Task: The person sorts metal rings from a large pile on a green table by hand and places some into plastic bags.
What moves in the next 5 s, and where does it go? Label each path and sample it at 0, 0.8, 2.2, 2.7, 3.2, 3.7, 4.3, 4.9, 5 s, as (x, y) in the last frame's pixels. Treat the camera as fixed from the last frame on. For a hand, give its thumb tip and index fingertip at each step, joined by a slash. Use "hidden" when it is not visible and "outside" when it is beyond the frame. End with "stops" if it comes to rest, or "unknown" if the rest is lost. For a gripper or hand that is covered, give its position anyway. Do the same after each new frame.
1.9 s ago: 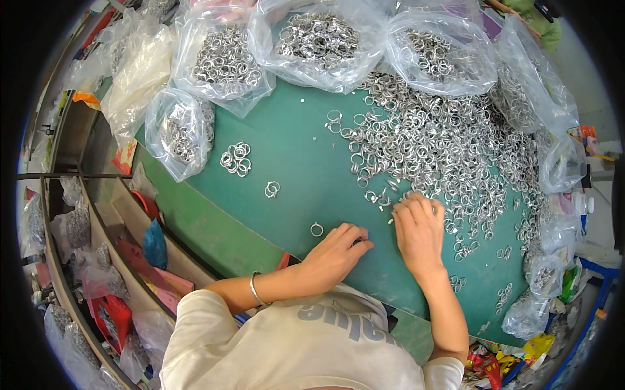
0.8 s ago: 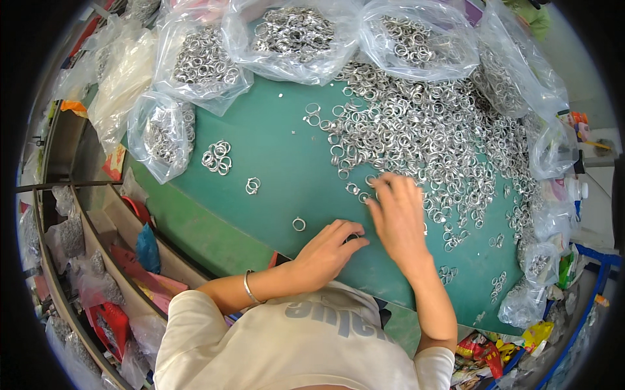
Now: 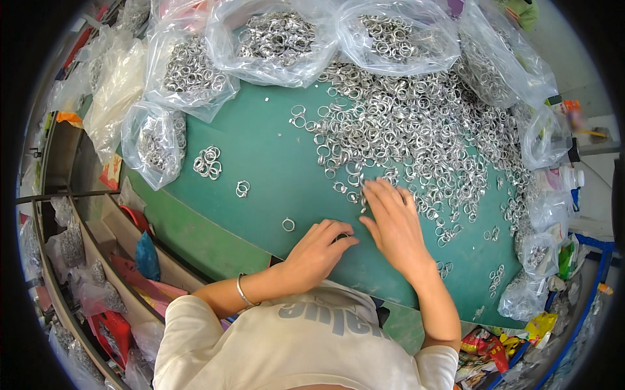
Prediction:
silver metal ring: hidden hidden hidden hidden hidden (345, 237) (346, 239) (268, 187) (221, 164)
left hand: (341, 250)/(355, 242) (340, 250)/(353, 241) (342, 252)/(355, 243) (342, 253)/(354, 244) (341, 251)/(352, 243) (345, 252)/(355, 241) (344, 249)/(354, 229) (265, 196)/(262, 179) (225, 172)/(218, 155)
right hand: (367, 218)/(368, 191) (400, 215)/(397, 207) (391, 187)/(397, 167) (385, 179)/(385, 166) (396, 227)/(382, 211) (378, 205)/(383, 193) (403, 189)/(407, 187) (372, 240)/(374, 234) (374, 240)/(376, 234)

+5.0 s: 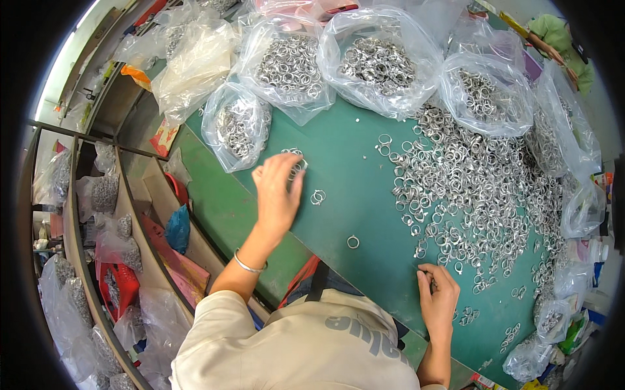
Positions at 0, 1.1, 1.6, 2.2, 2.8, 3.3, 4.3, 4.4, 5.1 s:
silver metal ring: hidden (420, 249) (422, 236) (409, 242) (420, 110) hidden hidden hidden hidden
silver metal ring: hidden hidden hidden hidden hidden hidden (396, 187) (396, 188) (400, 209)
left hand: (300, 174)/(300, 157) (355, 251)/(364, 232) (374, 222)/(384, 202) (396, 245)/(415, 226) (402, 129)/(422, 108) (395, 205)/(408, 194) (388, 197)/(398, 180) (387, 198)/(398, 182) (399, 205)/(404, 203)
right hand: (420, 272)/(423, 267) (430, 256)/(430, 246) (424, 238)/(414, 226) (408, 246)/(405, 238) (422, 196)/(436, 162) (433, 223)/(445, 204) (446, 230)/(438, 231) (448, 231)/(439, 231) (441, 240)/(442, 238)

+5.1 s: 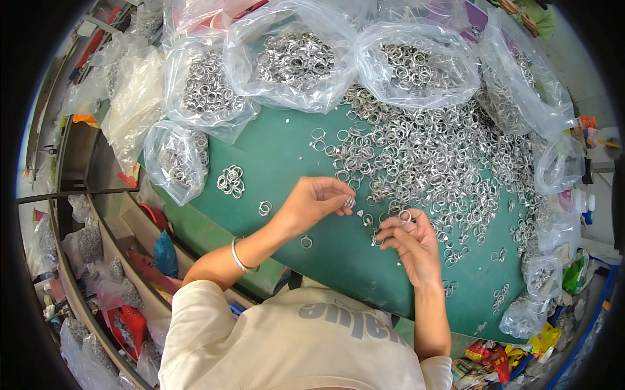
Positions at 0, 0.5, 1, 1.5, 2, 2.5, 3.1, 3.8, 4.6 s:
silver metal ring: (404, 216) (415, 232) hidden hidden hidden hidden hidden hidden hidden
left hand: (347, 198)/(353, 195) (342, 208)/(357, 190) (365, 210)/(380, 194) (393, 217)/(410, 204) (397, 214)/(412, 204) (393, 265)/(408, 253) (407, 237)/(414, 233) (420, 283)/(437, 276) (435, 260)/(450, 256)
right hand: (398, 226)/(398, 224) (408, 237)/(405, 235) (405, 253)/(410, 241) (427, 223)/(433, 213) (423, 236)/(432, 226) (438, 258)/(446, 247) (436, 222)/(442, 220) (453, 282)/(458, 276) (458, 268)/(463, 268)

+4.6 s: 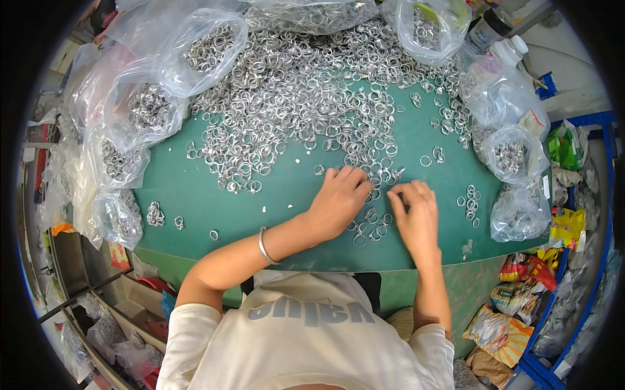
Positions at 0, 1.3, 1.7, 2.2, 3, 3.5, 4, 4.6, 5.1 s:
small clear plastic bag of rings: (496, 99) (496, 99) (496, 99) (496, 99) (486, 95) (481, 86) (490, 89) (482, 98) (490, 81)
silver metal ring: hidden (413, 193) (453, 168) (480, 131) hidden hidden hidden hidden hidden
left hand: (361, 199)/(373, 187) (357, 188)/(367, 181) (358, 190)/(363, 184) (353, 185)/(362, 176) (477, 99)/(453, 63) (457, 70)/(461, 55) (485, 69)/(491, 57) (469, 73)/(473, 46) (475, 66)/(473, 59)
right hand: (391, 195)/(396, 192) (414, 198)/(411, 183) (459, 164)/(455, 156) (478, 132)/(477, 126) (491, 99)/(522, 102) (507, 99)/(506, 98) (497, 99)/(512, 84) (490, 105)/(505, 103) (519, 89)/(513, 81)

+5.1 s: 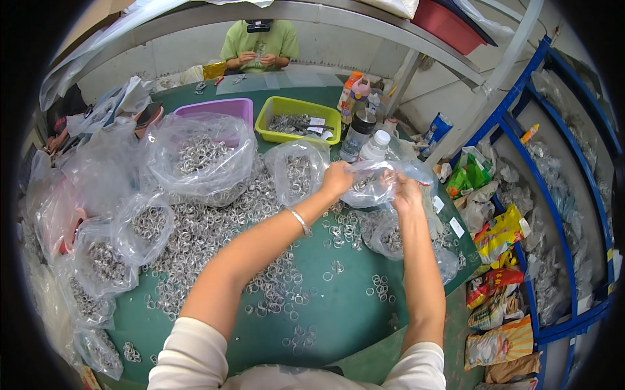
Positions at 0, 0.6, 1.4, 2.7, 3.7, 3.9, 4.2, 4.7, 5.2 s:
small clear plastic bag of rings: (371, 184) (348, 243) (325, 252) (371, 194) (362, 202) stops
silver metal ring: hidden hidden hidden hidden (316, 290) (329, 292) (328, 297) (370, 221) hidden
left hand: (356, 178)/(353, 171) (309, 217)/(321, 208) (305, 216)/(305, 211) (341, 182)/(345, 158) (296, 299)/(302, 288) (295, 299)/(299, 292) (286, 309)/(285, 306) (291, 311)/(291, 296) (305, 309)/(310, 298)
right hand: (399, 175)/(393, 171) (384, 235)/(384, 240) (338, 285)/(332, 273) (396, 199)/(393, 199) (321, 298)/(321, 292) (329, 297)/(330, 293) (326, 303)/(329, 296) (366, 227)/(367, 225) (331, 308)/(332, 301)

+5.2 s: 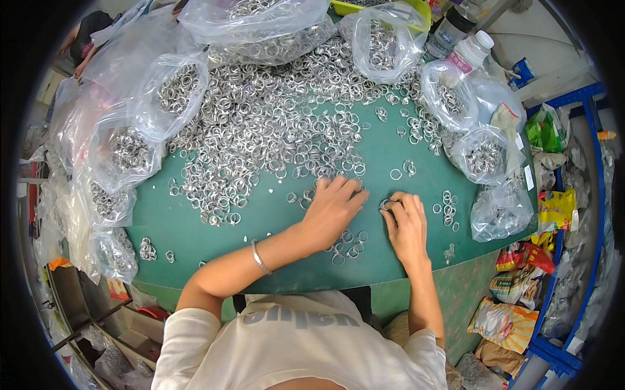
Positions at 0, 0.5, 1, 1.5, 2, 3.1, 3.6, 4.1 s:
silver metal ring: (340, 207) (344, 216) (346, 228) (315, 223) hidden (288, 239) (304, 216) (314, 208)
left hand: (354, 208)/(362, 196) (338, 217)/(340, 212) (339, 231)/(340, 226) (311, 227)/(312, 220) (324, 230)/(332, 216) (288, 240)/(296, 229) (310, 220)/(313, 210) (325, 208)/(324, 208)
right hand: (384, 213)/(388, 205) (372, 225)/(377, 215) (352, 237)/(352, 233) (364, 219)/(363, 212) (364, 217)/(364, 211) (342, 193)/(346, 189) (359, 198)/(363, 196) (364, 195)/(366, 196)

